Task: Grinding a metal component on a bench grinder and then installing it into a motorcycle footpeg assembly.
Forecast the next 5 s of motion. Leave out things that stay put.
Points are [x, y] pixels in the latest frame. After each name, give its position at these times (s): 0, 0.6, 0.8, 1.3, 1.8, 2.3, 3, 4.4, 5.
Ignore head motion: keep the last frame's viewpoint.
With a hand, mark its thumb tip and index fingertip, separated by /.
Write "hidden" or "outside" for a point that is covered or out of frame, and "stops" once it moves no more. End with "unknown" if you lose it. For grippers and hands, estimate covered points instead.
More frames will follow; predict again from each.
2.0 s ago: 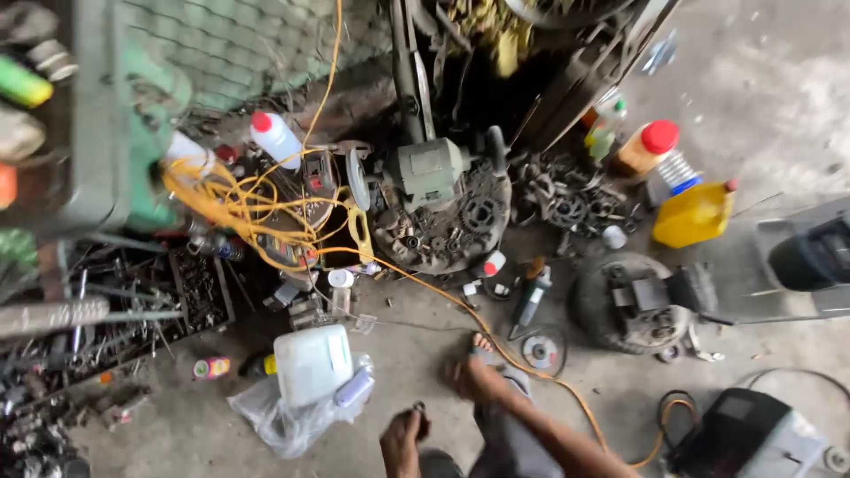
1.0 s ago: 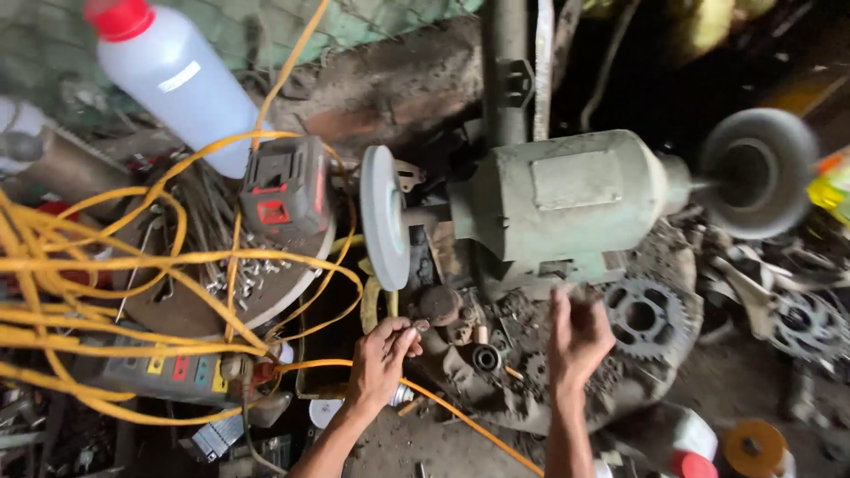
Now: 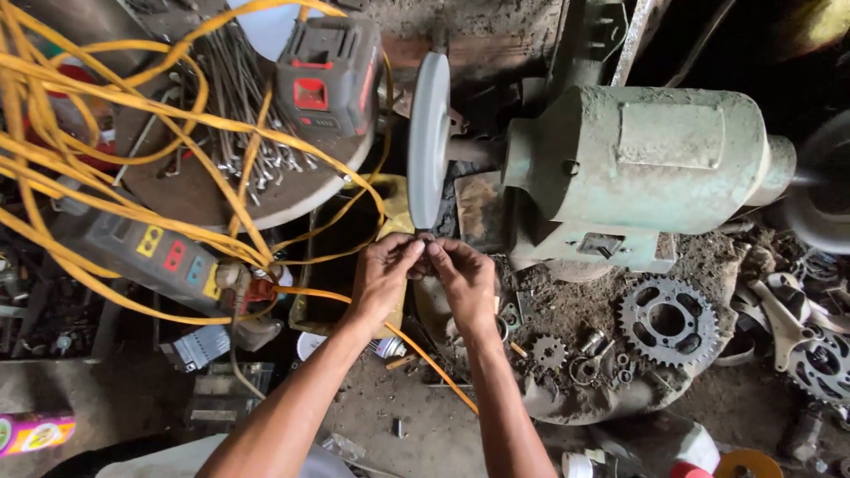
small metal ring-shaped part: [425, 238] [430, 232] [431, 229] [432, 230] [430, 229] [428, 230] [433, 230] [400, 272] hidden
left hand: [421, 245]/[426, 247] [419, 236]/[421, 237] [416, 232]/[418, 234] [415, 237]/[417, 237] [420, 239]/[423, 238] [419, 239]/[421, 237] [425, 239]/[428, 238] [396, 274]/[393, 279] [356, 294]/[357, 295]
right hand: [427, 245]/[423, 247] [436, 236]/[430, 241] [438, 234]/[431, 237] [437, 231]/[431, 235] [433, 232]/[430, 238] [433, 233]/[430, 241] [439, 231]/[435, 234] [415, 278]/[422, 276] [446, 312]/[445, 301]

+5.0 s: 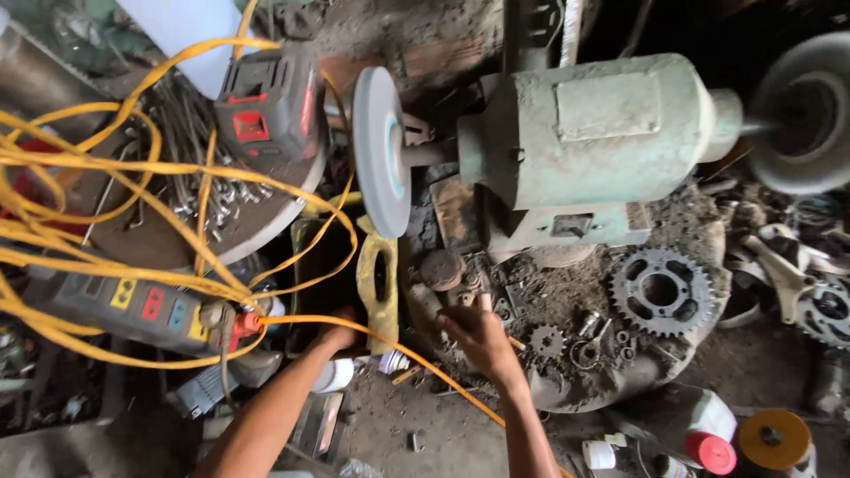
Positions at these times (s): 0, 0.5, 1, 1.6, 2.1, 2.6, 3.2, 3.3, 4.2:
small metal ring-shaped part: hidden hidden [343, 344] [396, 296] [402, 251] [403, 238] stops
left hand: [353, 319]/[355, 318] [358, 322]/[361, 319] [342, 345]/[342, 344] [390, 299]/[393, 294] [403, 250]/[403, 250] [399, 238]/[401, 239] [397, 243]/[399, 243] [396, 243]/[399, 244] [402, 243]/[405, 238]
right hand: [436, 323]/[435, 312] [428, 321]/[427, 315] [410, 329]/[407, 318] [393, 296]/[390, 294] [408, 253]/[402, 257] [397, 238]/[396, 240] [403, 236]/[401, 238] [404, 237]/[402, 238] [411, 238]/[408, 237]

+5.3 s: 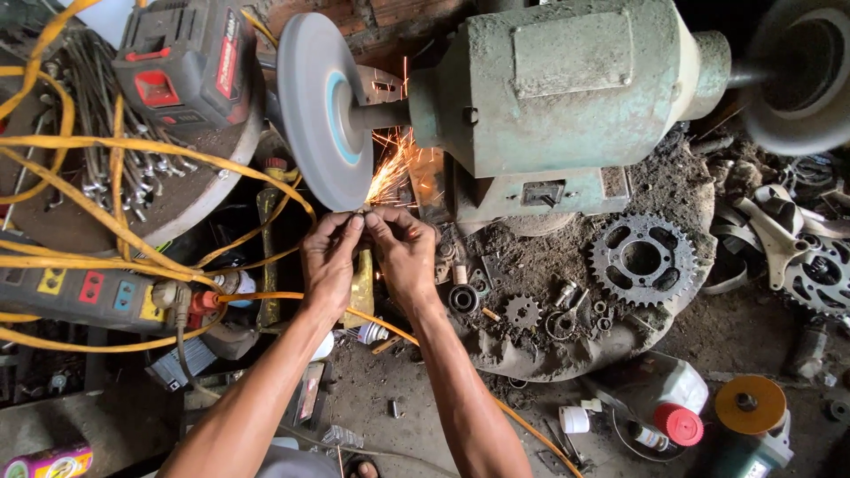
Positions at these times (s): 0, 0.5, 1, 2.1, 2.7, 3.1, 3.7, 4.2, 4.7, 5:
small metal ring-shaped part: [363, 211] hidden hidden [329, 325] [375, 315] [367, 299] [365, 264] [358, 221] [370, 216] [392, 244]
left hand: [361, 218]/[364, 212] [305, 359]/[308, 347] [345, 297]/[342, 286] [323, 330]/[331, 315] [362, 333]/[368, 308] [365, 318]/[359, 302] [356, 269]/[362, 271] [360, 227]/[360, 235] [368, 217]/[370, 223] [383, 252]/[384, 248]
right hand: [368, 213]/[366, 212] [390, 280]/[394, 268] [414, 293]/[414, 281] [343, 345]/[333, 316] [389, 331]/[380, 313] [375, 330]/[359, 283] [372, 280]/[373, 264] [363, 223]/[361, 227] [370, 218]/[366, 221] [394, 250]/[396, 232]

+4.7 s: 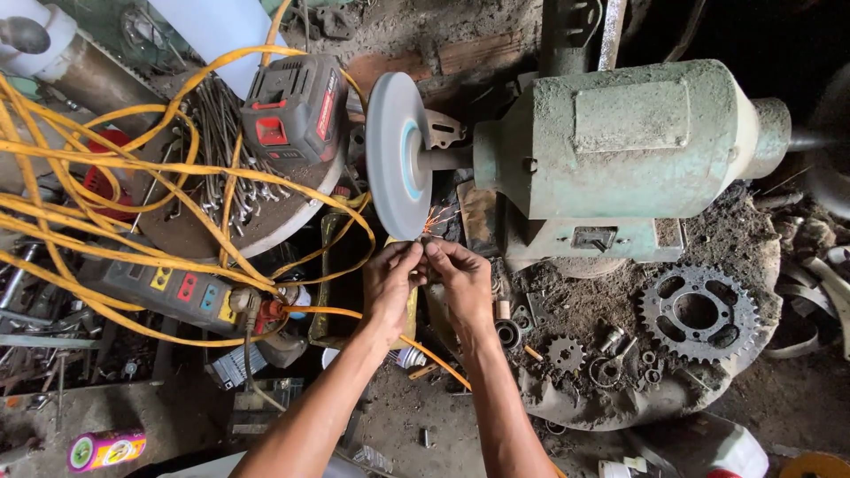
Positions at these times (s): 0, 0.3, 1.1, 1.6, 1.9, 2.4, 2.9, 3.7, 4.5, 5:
small metal ring-shaped part: [424, 240] [443, 267] [428, 287] [419, 276] [412, 257] [414, 241] stops
left hand: [422, 241]/[422, 247] [434, 274]/[434, 270] [422, 300]/[420, 288] [413, 284]/[415, 284] [410, 261]/[417, 262] [414, 238]/[411, 239] [412, 243]/[417, 243] stops
right hand: [424, 242]/[421, 245] [445, 273]/[447, 256] [436, 296]/[424, 286] [422, 288]/[417, 289] [410, 260]/[410, 260] [413, 243]/[412, 242] stops

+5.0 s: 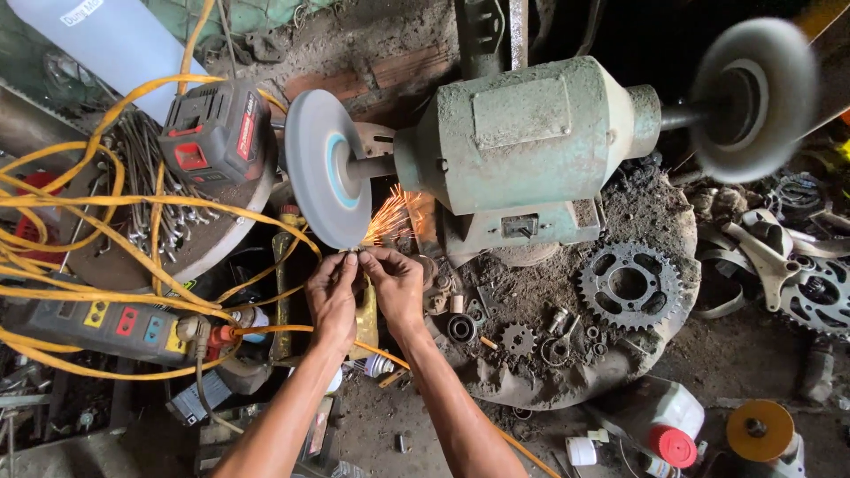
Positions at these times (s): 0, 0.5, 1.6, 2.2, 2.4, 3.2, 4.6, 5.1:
small metal ring-shaped part: [357, 251] [366, 247] hidden hidden [325, 354] [349, 337] [362, 252] [361, 254]
left hand: [357, 256]/[360, 256] [362, 251]/[368, 251] [343, 324]/[347, 309] [310, 361]/[318, 355] [321, 358]/[328, 355] [343, 352]/[338, 316] [363, 252]/[357, 256] [356, 256]/[358, 257]
right hand: [358, 251]/[357, 250] [367, 250]/[368, 246] [453, 312]/[460, 306] [469, 311]/[472, 301] [391, 339]/[392, 316] [363, 347]/[356, 333] [366, 251]/[365, 253] [363, 253]/[360, 253]

